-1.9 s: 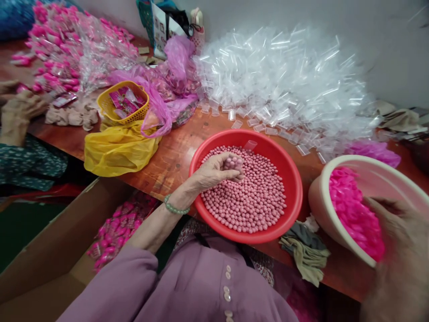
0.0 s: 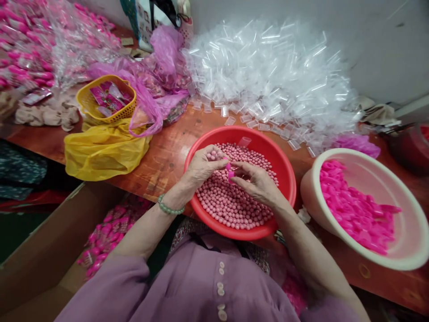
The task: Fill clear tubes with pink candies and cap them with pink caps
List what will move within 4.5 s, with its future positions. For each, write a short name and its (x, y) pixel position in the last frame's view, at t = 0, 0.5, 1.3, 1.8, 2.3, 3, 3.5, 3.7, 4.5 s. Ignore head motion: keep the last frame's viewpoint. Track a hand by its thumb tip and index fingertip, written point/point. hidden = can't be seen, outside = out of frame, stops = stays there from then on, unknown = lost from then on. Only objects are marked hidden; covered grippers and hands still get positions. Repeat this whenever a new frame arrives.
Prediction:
clear tube filled with pink candies: (214, 156) (218, 159) (221, 164) (222, 163) (221, 165) (224, 159) stops
pink plastic cap: (230, 172) (232, 168) (229, 159) (240, 155) (230, 161) (243, 143) (242, 144) (236, 143) (226, 145)
left hand: (232, 163)/(221, 159) (235, 166)/(228, 160) (238, 176)/(225, 175) (238, 173)/(225, 171) (234, 177)/(226, 175) (228, 169)/(239, 159) (236, 168)/(237, 156) (236, 167)/(236, 157) (234, 162)/(233, 156)
right hand: (231, 178)/(225, 166) (231, 171)/(232, 158) (227, 159)/(227, 153) (237, 159)/(237, 152) (230, 164)/(227, 162) (243, 144)/(244, 137) (242, 145)/(243, 137) (235, 143)/(237, 137) (216, 168)/(224, 139)

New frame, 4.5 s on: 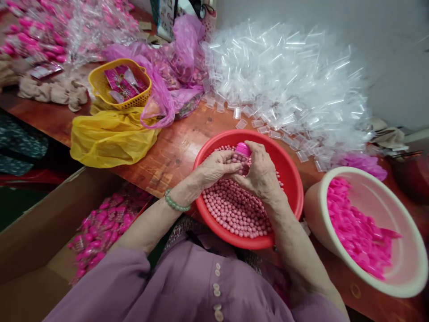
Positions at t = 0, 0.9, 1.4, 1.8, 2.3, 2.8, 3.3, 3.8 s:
clear tube filled with pink candies: (241, 162) (230, 172) hidden hidden hidden hidden hidden hidden
pink plastic cap: (243, 149) (231, 161) hidden hidden hidden hidden hidden hidden
clear plastic tube: (256, 148) (256, 148) (256, 148) (256, 148) (258, 145) (244, 145) (235, 165) (243, 173)
left hand: (251, 169)/(248, 162) (231, 153)/(234, 159) unknown
right hand: (227, 171)/(240, 143) (219, 176)/(225, 152) (213, 184)/(211, 162) (315, 180)/(315, 174) (251, 149)/(254, 145) (242, 145)/(241, 143) (232, 170)/(233, 173) (237, 171)/(235, 170)

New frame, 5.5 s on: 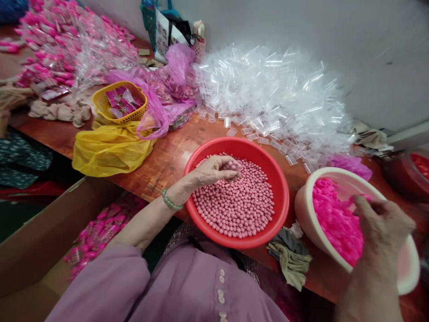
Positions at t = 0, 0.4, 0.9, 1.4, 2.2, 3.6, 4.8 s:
clear plastic tube: (231, 165) (230, 166) (225, 160) (230, 163) (226, 159) (229, 165) (219, 164)
pink plastic cap: hidden (283, 164) (247, 165) (247, 162) (243, 166) (242, 156) (225, 155)
left hand: (241, 175)/(239, 171) (242, 177)/(236, 171) (238, 169)/(234, 164) (240, 176)/(239, 173) (243, 166)/(238, 167) (236, 171)/(240, 166) (227, 163)/(231, 166)
right hand: (353, 195)/(355, 201) (286, 159)/(294, 156) (248, 167)/(255, 162) (243, 164)/(251, 160) (234, 169)/(236, 162) (243, 155)/(242, 149) (218, 172)/(224, 146)

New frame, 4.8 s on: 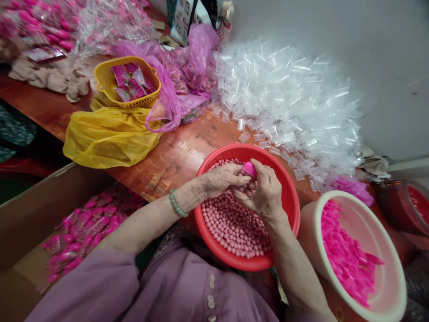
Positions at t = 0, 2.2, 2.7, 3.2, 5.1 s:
left hand: (257, 182)/(253, 182) (236, 175)/(233, 171) (242, 169)/(241, 173) (245, 200)/(233, 202) unknown
right hand: (234, 183)/(249, 158) (257, 185)/(262, 177) (245, 164)/(238, 169) (241, 199)/(237, 198) (283, 130)/(283, 128)

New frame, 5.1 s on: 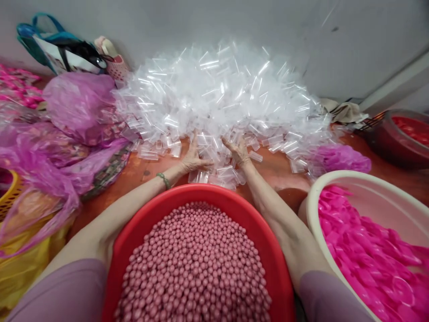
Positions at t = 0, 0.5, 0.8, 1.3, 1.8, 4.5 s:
bunch of empty clear tubes: (214, 150) (209, 136) (193, 165) (192, 239) (193, 235) (193, 235)

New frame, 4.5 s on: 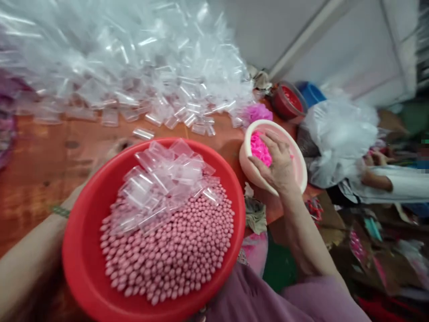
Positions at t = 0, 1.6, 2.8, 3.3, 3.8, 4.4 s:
bunch of pink caps: hidden (273, 171) (315, 158) (256, 199) (223, 192) (216, 198)
left hand: (137, 151)/(143, 134) (270, 183)/(265, 158) (303, 157)/(315, 152) (248, 203)/(252, 185) (228, 212)/(224, 176) (229, 229)/(216, 186)
right hand: (247, 159)/(254, 134) (275, 166)/(269, 155) unknown

